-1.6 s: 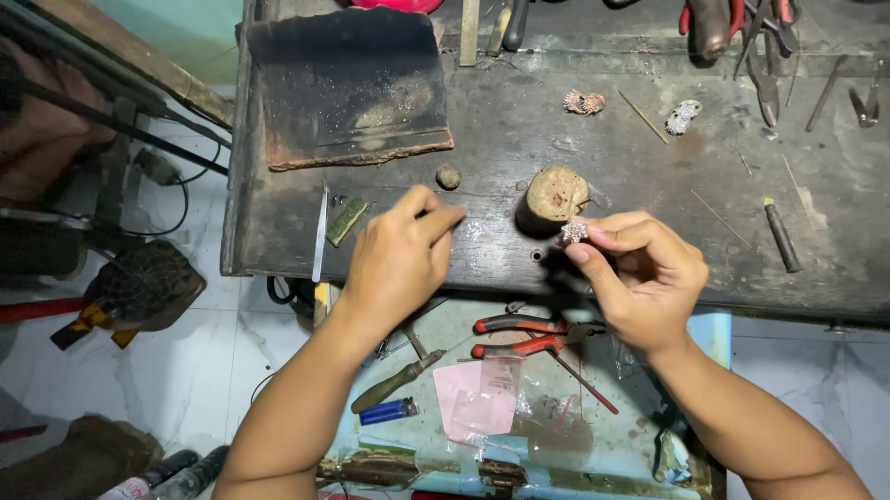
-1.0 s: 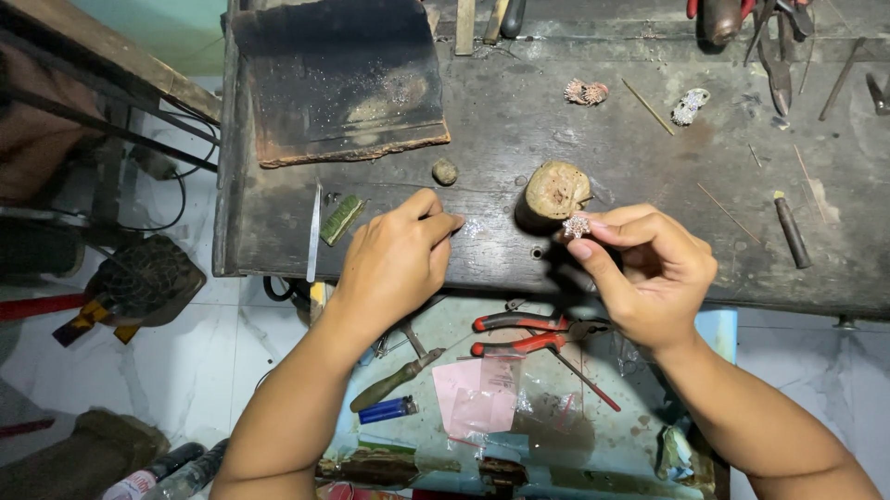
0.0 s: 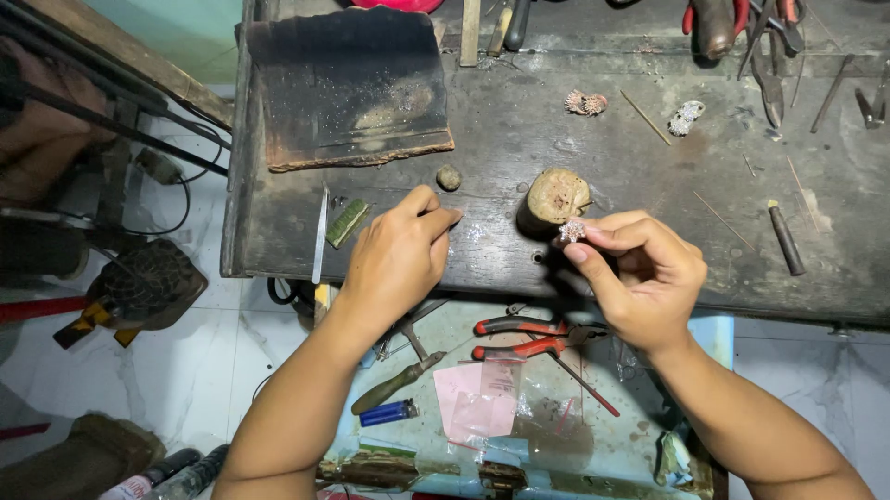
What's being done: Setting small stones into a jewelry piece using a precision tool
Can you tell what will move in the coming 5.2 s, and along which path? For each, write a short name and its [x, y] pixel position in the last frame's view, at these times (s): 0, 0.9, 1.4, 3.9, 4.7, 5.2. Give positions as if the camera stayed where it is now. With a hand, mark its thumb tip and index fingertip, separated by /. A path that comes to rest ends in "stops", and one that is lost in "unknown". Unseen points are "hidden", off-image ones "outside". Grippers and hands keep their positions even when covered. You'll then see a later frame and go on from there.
stone-studded cluster ring: [572, 232] [568, 236] [558, 248] [550, 255] [527, 244] [518, 248]
left hand: [436, 230]/[457, 224] [442, 230]/[457, 225] [505, 272]/[535, 249] [473, 266]/[496, 253] [474, 265]/[510, 246] [466, 273]/[500, 252]
right hand: [572, 245]/[593, 247] [574, 252]/[591, 236] [568, 260]/[579, 249] [550, 268]/[562, 257] [535, 257]/[545, 249] [526, 262]/[536, 254]

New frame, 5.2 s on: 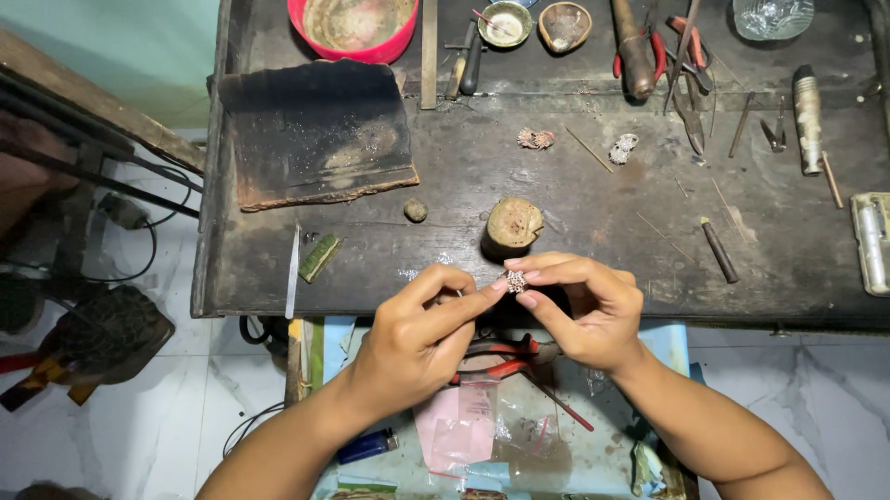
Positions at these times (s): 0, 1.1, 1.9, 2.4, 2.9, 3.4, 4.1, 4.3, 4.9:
stone-studded cluster ring: [515, 281] [516, 281] [516, 280] [525, 281] [522, 290] [522, 301] [527, 304] [529, 306] [526, 296]
left hand: [467, 308]/[500, 287] [474, 301]/[506, 290] [464, 306]/[502, 280] [493, 306]/[508, 276] [496, 313]/[508, 287] [498, 320]/[511, 307] [504, 319]/[513, 316] [502, 320]/[516, 319] [499, 312]/[516, 299]
right hand: [523, 294]/[532, 285] [518, 288]/[528, 284] [517, 291]/[525, 275] [523, 296]/[548, 264] [521, 297]/[536, 302] [524, 303]/[539, 315] [537, 297]/[543, 318] [542, 297]/[546, 320] [522, 301]/[540, 303]

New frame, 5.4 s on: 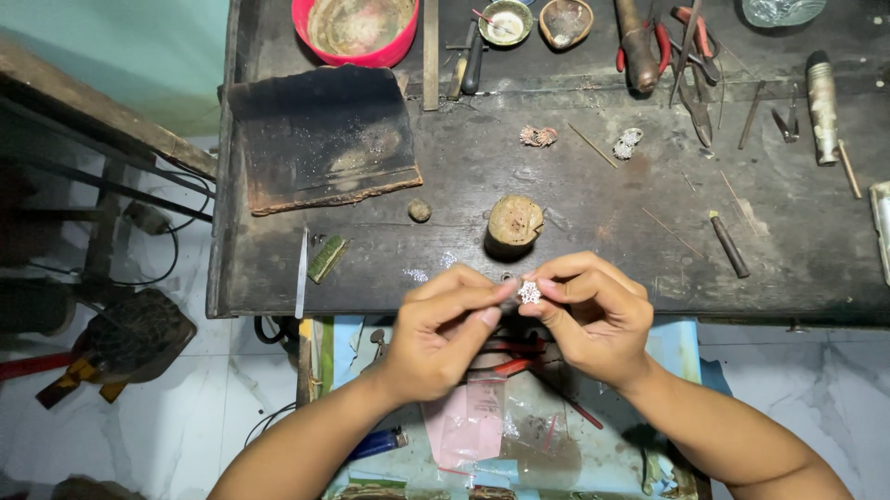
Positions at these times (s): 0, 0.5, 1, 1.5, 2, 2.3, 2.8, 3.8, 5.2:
stone-studded cluster ring: [528, 292] [541, 271] [538, 270] stops
left hand: [492, 303]/[509, 285] [397, 236]/[417, 220] [387, 250]/[412, 223] [414, 281]/[434, 270] [417, 276]/[434, 267] [415, 272]/[434, 264] [415, 276]/[433, 270] [416, 278]/[434, 271] [412, 265]/[428, 260]
right hand: [523, 294]/[541, 294] [536, 280]/[555, 276] [534, 279]/[554, 272] [536, 278]/[554, 272] [531, 278]/[552, 273] stops

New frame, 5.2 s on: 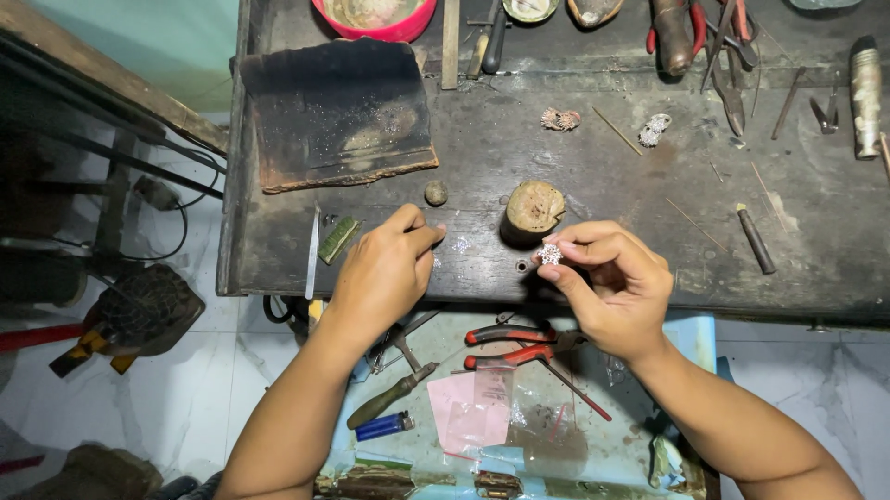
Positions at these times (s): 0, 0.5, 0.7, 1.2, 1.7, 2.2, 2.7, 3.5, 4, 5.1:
stone-studded cluster ring: [549, 254] [552, 253] [550, 255] [546, 256] [547, 259] [549, 258] [548, 258] [543, 263] [541, 272] [534, 273]
left hand: [423, 248]/[439, 243] [413, 215]/[430, 198] [415, 215]/[431, 200] [406, 220]/[428, 197] [444, 225]/[458, 207] [444, 227]/[459, 213] [448, 227]/[459, 215] [485, 278]/[518, 261] [493, 290]/[524, 268] [489, 289]/[519, 273]
right hand: [544, 263]/[565, 256] [547, 262]/[568, 256] [546, 263]/[567, 257] [543, 265]/[563, 257] [543, 268]/[563, 259] [544, 268]/[565, 259] [542, 270]/[563, 261] [539, 275]/[556, 266] [542, 278]/[551, 266] [535, 281]/[545, 267]

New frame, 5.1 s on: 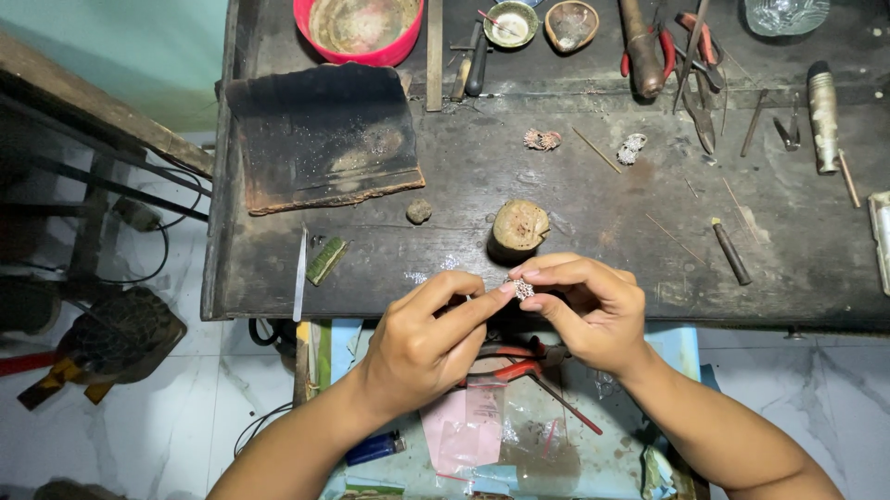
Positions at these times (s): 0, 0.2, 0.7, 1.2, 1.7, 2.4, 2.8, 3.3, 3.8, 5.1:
stone-studded cluster ring: [521, 289] [521, 288] [521, 290] [521, 291] [526, 285] [530, 290] [529, 295] [537, 304] [538, 302] [515, 304]
left hand: [478, 306]/[507, 290] [475, 306]/[506, 290] [479, 305]/[508, 295] [483, 315]/[509, 296] [485, 303]/[512, 287] [505, 311]/[517, 291] [510, 313]/[520, 298] [509, 318]/[526, 309] [503, 315]/[521, 314] [497, 304]/[504, 287]
right hand: [522, 297]/[531, 284] [522, 296]/[530, 284] [518, 296]/[525, 281] [515, 297]/[524, 284] [526, 293]/[531, 279] [530, 293]/[546, 303] [531, 298]/[543, 312] [545, 301]/[556, 326] [544, 299]/[557, 322] [525, 318]/[540, 308]

